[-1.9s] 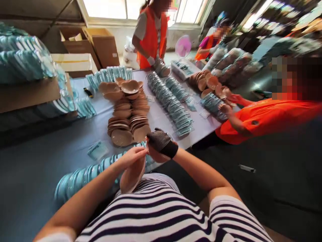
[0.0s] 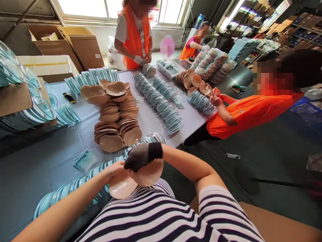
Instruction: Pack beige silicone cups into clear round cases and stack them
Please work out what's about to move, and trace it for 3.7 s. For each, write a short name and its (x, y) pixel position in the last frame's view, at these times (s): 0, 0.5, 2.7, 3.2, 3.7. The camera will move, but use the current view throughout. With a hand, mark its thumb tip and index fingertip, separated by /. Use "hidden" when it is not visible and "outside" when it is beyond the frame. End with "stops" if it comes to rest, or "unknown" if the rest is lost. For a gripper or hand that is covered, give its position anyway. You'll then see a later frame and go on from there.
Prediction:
beige silicone cup pair: (136, 179) (136, 159) (130, 156) (134, 142) (137, 148)
small teal-printed sachet: (85, 161) (85, 161) (123, 147) (137, 145) (139, 149)
right hand: (130, 176)/(128, 178) (144, 139)/(143, 137) (125, 145)/(120, 134) unknown

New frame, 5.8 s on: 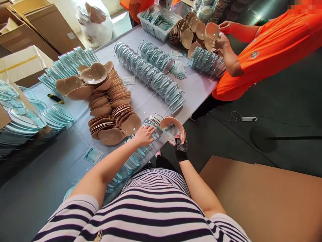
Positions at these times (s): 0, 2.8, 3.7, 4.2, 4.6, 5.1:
beige silicone cup pair: (173, 130) (156, 130) stops
left hand: (153, 138)/(156, 131) (154, 136)/(152, 120) (154, 138)/(151, 121) (154, 131)/(155, 132) (153, 132)/(153, 134) (152, 131)/(152, 131)
right hand: (177, 134)/(175, 133) (160, 135)/(158, 134) (157, 139)/(156, 139) (156, 137)/(157, 139) (153, 134)/(153, 137) (160, 136)/(162, 133)

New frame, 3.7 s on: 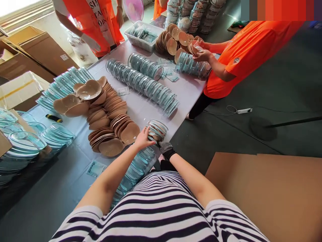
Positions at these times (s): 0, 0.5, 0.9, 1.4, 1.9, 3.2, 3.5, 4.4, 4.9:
beige silicone cup pair: (120, 141) (120, 141) (120, 141) (120, 141) (120, 141) hidden (117, 144) (118, 141) (122, 184)
left hand: (154, 143)/(149, 127) (153, 137)/(154, 137) (153, 138)/(153, 139) (152, 136)/(151, 137) (154, 141)/(154, 133) (118, 156)/(119, 149) (121, 145)/(123, 139) (124, 140)/(122, 134) (125, 172)/(132, 173)
right hand: (157, 144)/(156, 144) (156, 141)/(157, 143) (153, 139)/(153, 142) (160, 140)/(161, 137) (157, 140)/(157, 139) unknown

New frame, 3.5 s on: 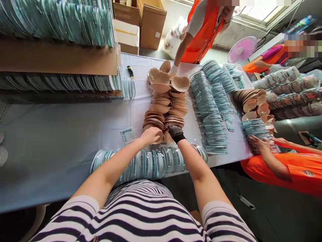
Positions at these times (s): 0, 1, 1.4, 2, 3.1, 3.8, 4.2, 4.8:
beige silicone cup pair: (163, 136) (165, 135) (170, 181) (165, 173) (158, 179) (138, 171) (120, 160) (150, 150)
small teal-printed sachet: (127, 136) (127, 136) (127, 136) (127, 136) (127, 136) (127, 136) (129, 132) (151, 146)
left hand: (159, 137)/(162, 134) (164, 136)/(165, 130) (162, 167)/(164, 172) (164, 164)/(164, 169) unknown

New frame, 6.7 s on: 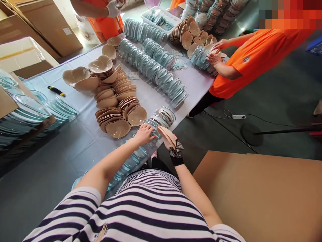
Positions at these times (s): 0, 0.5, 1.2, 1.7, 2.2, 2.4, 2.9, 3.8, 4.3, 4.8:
beige silicone cup pair: (168, 137) (163, 139) (157, 130) (157, 134) (156, 133) (155, 132) (155, 132) hidden hidden hidden
left hand: (155, 136)/(153, 132) (155, 134)/(155, 133) (155, 138)/(154, 123) (156, 139)/(154, 125) (155, 138)/(154, 124) (154, 137)/(154, 125) (154, 138)/(155, 136) (158, 135)/(157, 137) (152, 145)/(153, 131) (152, 144)/(155, 131)
right hand: (170, 143)/(172, 135) (165, 145)/(167, 138) (161, 136)/(162, 133) (162, 138)/(161, 137) unknown

